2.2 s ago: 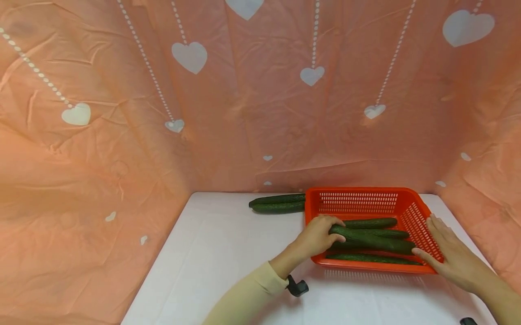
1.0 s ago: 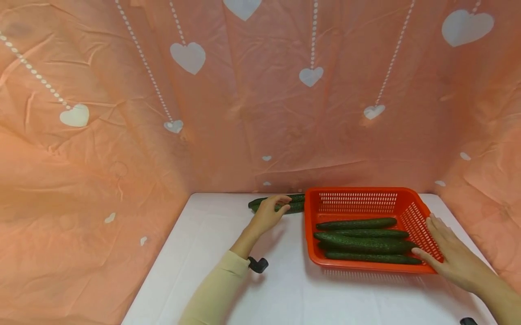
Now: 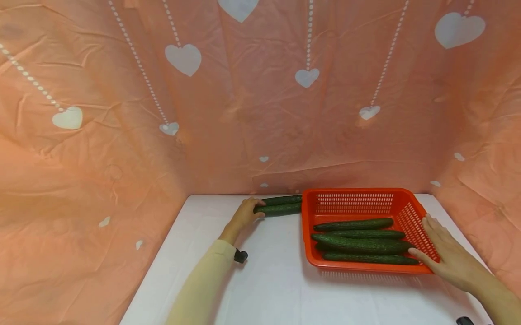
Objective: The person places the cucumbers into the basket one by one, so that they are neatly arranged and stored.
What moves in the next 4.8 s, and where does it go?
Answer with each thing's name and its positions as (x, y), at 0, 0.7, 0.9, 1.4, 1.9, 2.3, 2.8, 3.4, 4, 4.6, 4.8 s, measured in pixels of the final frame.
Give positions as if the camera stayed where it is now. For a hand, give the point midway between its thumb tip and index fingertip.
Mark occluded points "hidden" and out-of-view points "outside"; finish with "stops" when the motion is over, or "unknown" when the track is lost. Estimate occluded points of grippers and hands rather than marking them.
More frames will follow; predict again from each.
slender curved green cucumber: (280, 209) (280, 211) (279, 212) (272, 211) (270, 198) (292, 195) (319, 198) (342, 199) (349, 205) (353, 210) (350, 213)
left hand: (262, 210) (265, 213) (263, 213) (251, 212) (247, 205) (265, 200) (291, 198) (315, 195) (326, 197) (332, 201) (327, 194)

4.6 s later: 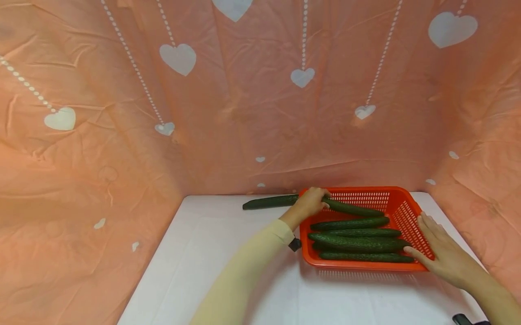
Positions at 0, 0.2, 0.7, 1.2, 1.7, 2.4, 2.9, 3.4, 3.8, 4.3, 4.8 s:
straight dark green cucumber: (274, 201) (274, 201) (274, 201) (274, 201) (274, 200) (275, 202) (273, 199) (275, 189) (285, 186) (319, 195) (348, 203)
left hand: (328, 200) (324, 193) (289, 188) (267, 197) (263, 202) (263, 205) (258, 204) (251, 196) (262, 191) (292, 196) (318, 202)

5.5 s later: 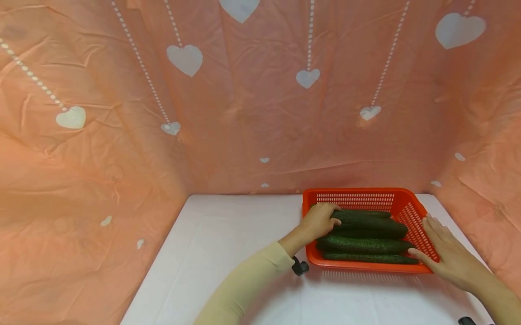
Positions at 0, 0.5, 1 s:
left hand: (340, 217) (344, 221) (333, 207)

